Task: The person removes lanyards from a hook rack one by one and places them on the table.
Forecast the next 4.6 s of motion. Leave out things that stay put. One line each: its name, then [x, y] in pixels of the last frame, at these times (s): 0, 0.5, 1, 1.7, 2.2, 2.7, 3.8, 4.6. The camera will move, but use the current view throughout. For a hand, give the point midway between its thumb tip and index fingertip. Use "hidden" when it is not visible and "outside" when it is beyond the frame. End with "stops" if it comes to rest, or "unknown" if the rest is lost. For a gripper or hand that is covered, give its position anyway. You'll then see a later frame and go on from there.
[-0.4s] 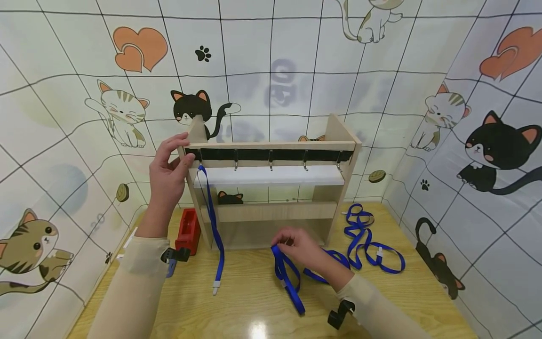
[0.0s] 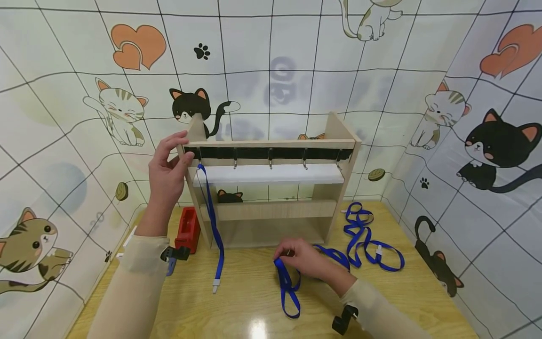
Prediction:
blue lanyard: [286, 284] [286, 290] [281, 285] [269, 289] stops
blue lanyard: [214, 228] [214, 228] [214, 228] [214, 228] [214, 228] [214, 235] [216, 232] [237, 222]
right hand: [280, 260] [281, 269] [278, 269] [233, 213] [208, 196] [203, 202] [214, 193] [234, 190]

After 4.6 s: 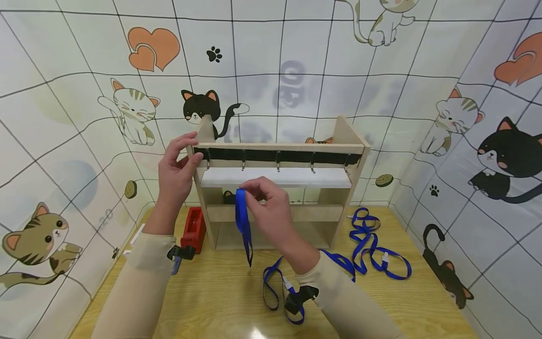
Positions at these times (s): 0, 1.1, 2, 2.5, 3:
blue lanyard: [244, 223] [225, 255] [238, 280] stops
right hand: [242, 191] [221, 232] [236, 271] [242, 267] [245, 263]

